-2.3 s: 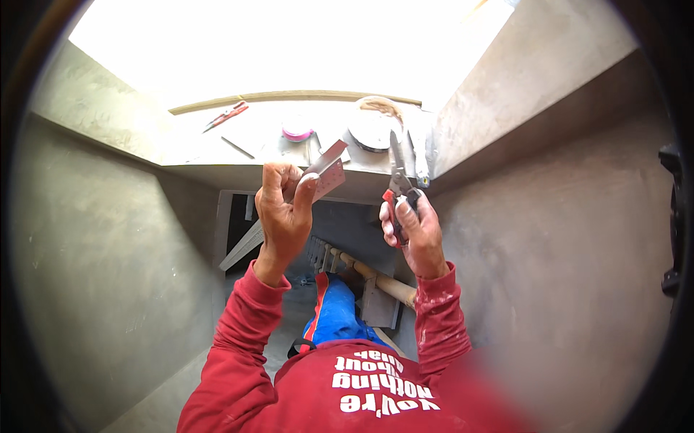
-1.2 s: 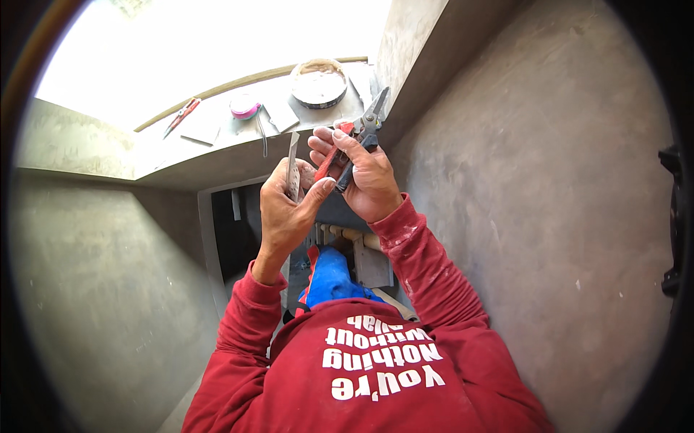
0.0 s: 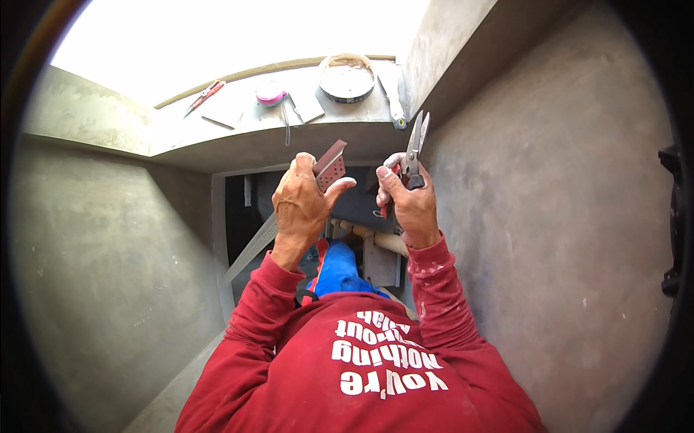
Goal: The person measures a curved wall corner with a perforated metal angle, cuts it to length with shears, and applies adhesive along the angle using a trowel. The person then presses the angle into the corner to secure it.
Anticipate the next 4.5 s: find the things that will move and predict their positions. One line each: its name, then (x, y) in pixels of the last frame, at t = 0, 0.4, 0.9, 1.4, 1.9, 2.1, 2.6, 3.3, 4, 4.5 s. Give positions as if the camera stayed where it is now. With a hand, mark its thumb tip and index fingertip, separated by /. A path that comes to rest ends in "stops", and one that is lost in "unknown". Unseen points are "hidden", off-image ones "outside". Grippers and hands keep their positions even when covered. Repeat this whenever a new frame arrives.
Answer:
perforated metal angle strip: (329, 171) (352, 186) (333, 200) (334, 206) stops
shears with red and black handles: (409, 165) (406, 164) (395, 179) (385, 196) stops
left hand: (353, 184)/(314, 166) (362, 192)/(343, 180) (344, 169)/(345, 184) (343, 171)/(352, 179) (347, 174)/(355, 183) (347, 173)/(355, 183) (348, 174)/(358, 183) (348, 176)/(357, 185) stops
right hand: (378, 168)/(384, 169) (368, 175)/(381, 165) (387, 192)/(392, 189) (377, 204)/(385, 202) (377, 204)/(387, 201) (376, 204)/(386, 201) (377, 203)/(387, 203) (377, 206)/(386, 207) stops

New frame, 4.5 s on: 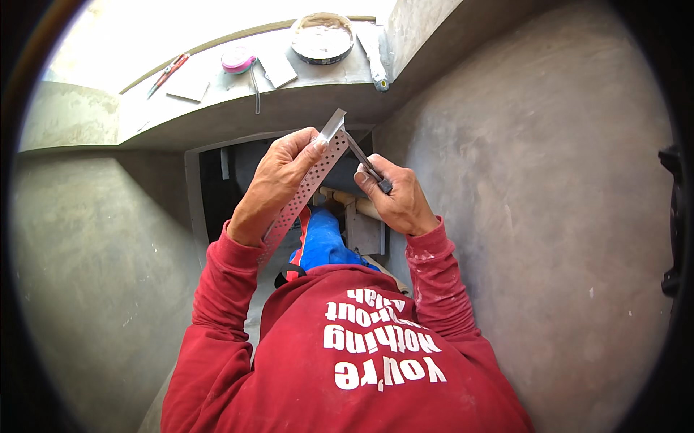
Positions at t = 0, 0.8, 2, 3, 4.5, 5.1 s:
perforated metal angle strip: (311, 182) (303, 179) (296, 182) (299, 164) (271, 169) (277, 132)
shears with red and black handles: (368, 165) (362, 161) (357, 160) (375, 161) (332, 142) (324, 142)
left hand: (325, 142)/(331, 156) (316, 137)/(321, 154) (306, 141)/(309, 156) (302, 144)/(297, 160) (268, 145)/(272, 162) (278, 144)/(272, 158)
right hand: (358, 175)/(368, 179) (353, 170)/(365, 175) (349, 169)/(360, 173) (372, 173)/(382, 167) (336, 156)/(343, 148) (326, 154)/(339, 151)

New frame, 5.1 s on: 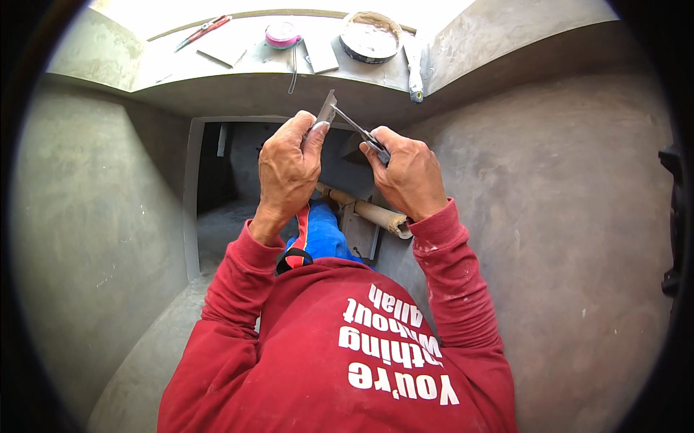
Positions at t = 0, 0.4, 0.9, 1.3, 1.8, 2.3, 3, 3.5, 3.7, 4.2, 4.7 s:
perforated metal angle strip: (324, 114) (326, 114) (325, 113) (329, 116) (330, 116) (328, 117) (324, 138) (296, 172) (296, 178) (297, 183) (288, 183)
shears with red and black handles: (365, 135) (369, 136) (367, 137) (368, 137) (370, 138) (368, 136) (397, 91) (383, 99) (384, 108) (379, 108) (373, 108)
left hand: (323, 125)/(312, 138) (325, 127)/(315, 139) (324, 125)/(313, 137) (328, 129)/(316, 139) (328, 128)/(319, 141) (325, 129)/(314, 143) (315, 130)/(302, 141) (308, 149)/(316, 122) (309, 156)/(319, 129) (313, 159)/(322, 133) (303, 157)/(316, 131)
right hand: (366, 147)/(377, 147) (367, 144)/(379, 147) (364, 144)/(381, 150) (366, 144)/(380, 148) (365, 145)/(381, 149) (366, 145)/(380, 148) (435, 114)/(427, 109) (433, 115)/(417, 110) (429, 122)/(416, 118) (413, 122)/(412, 115) (403, 119)/(405, 109)

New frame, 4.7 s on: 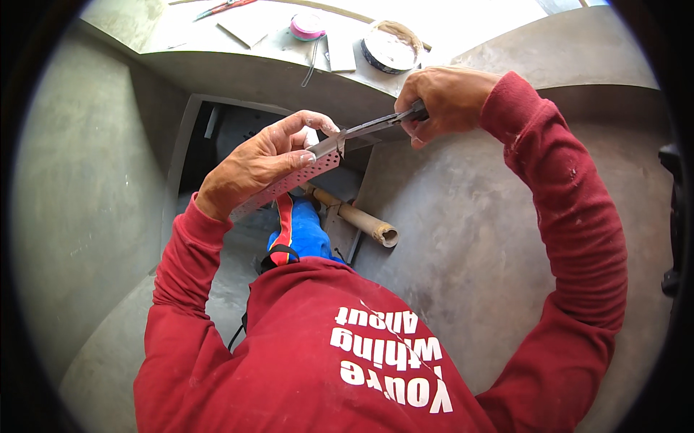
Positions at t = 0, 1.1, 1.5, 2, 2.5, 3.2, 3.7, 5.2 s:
perforated metal angle strip: (299, 176) (287, 167) (286, 164) (285, 163) (284, 159) (284, 158) (282, 157) (281, 140)
shears with red and black handles: (393, 119) (390, 111) (391, 111) (392, 107) (393, 104) (390, 107) (392, 104) (387, 94)
left hand: (321, 153)/(335, 130) (314, 147)/(331, 124) (318, 143)/(334, 121) (319, 140)/(335, 119) (319, 133)/(336, 113) (315, 136)/(332, 116) (317, 137)/(337, 116) (310, 121)/(326, 102)
right hand: (419, 135)/(423, 126) (414, 132)/(426, 113) (415, 128)/(428, 114) (416, 127)/(430, 112) (418, 127)/(434, 111) (413, 126)/(426, 108) (417, 126)/(426, 107) (414, 112)/(423, 98)

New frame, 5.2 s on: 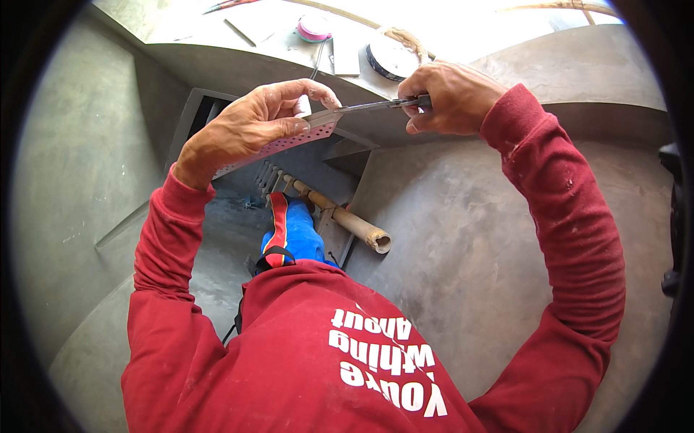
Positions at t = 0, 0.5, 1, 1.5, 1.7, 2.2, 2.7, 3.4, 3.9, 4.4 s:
perforated metal angle strip: (284, 145) (317, 96) (341, 104) (352, 104) (350, 101) (343, 128) (333, 156) (316, 157) (310, 169) (321, 162)
shears with red and black handles: (393, 104) (410, 51) (403, 75) (396, 70) (391, 75) (413, 79) (408, 91) (409, 92) (375, 110) (396, 160)
left hand: (315, 128)/(332, 110) (312, 100)/(327, 74) (335, 112)/(343, 88) (341, 116)/(350, 93) (344, 112)/(353, 89) (351, 115)/(354, 93) (352, 121)/(356, 96) (323, 130)/(321, 122) (317, 142)/(316, 142) (328, 127)/(329, 135)
right hand: (417, 124)/(428, 110) (364, 76)/(375, 67) (362, 90)/(366, 86) (374, 89)/(383, 76) (375, 86)/(389, 71) (372, 92)/(381, 76) (380, 100)/(379, 82) (364, 111)/(372, 89) (352, 130)/(343, 114) (371, 127)/(389, 120)

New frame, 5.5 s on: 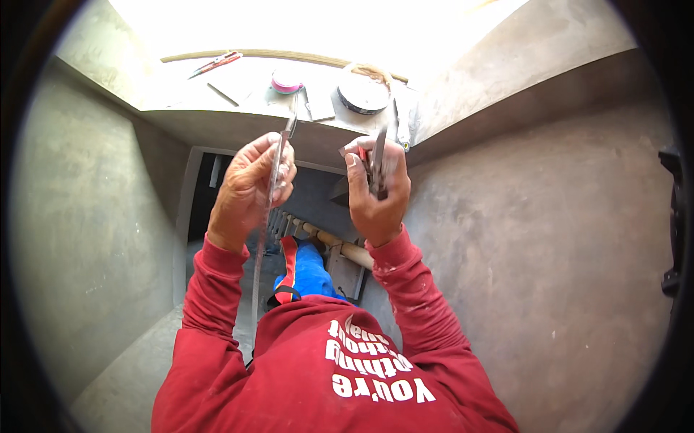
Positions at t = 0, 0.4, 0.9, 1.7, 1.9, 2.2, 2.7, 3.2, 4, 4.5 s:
perforated metal angle strip: (271, 189) (256, 161) (260, 150) (286, 130) (291, 128) (287, 147) (230, 149) (242, 161) (281, 164) (268, 179)
shears with red and black handles: (376, 168) (358, 142) (361, 139) (368, 165) (368, 168) (368, 170) (368, 174) (382, 138) (348, 125) (348, 133)
left hand: (274, 144)/(280, 160) (241, 136)/(240, 142) (245, 136)/(241, 141) (278, 121)/(270, 124) (282, 119)/(274, 121) (281, 113)/(281, 112) (186, 96)/(198, 99) (164, 117)/(224, 108) (328, 173)/(319, 160) (314, 182)/(290, 177)
right hand: (350, 159)/(362, 147) (351, 155)/(360, 152) (344, 147)/(348, 154) (353, 172)/(354, 179) (352, 175)/(355, 179) (352, 178)/(353, 179) (359, 180)/(350, 169) (369, 133)/(355, 132) (357, 106)/(353, 112) (332, 117)/(321, 133)

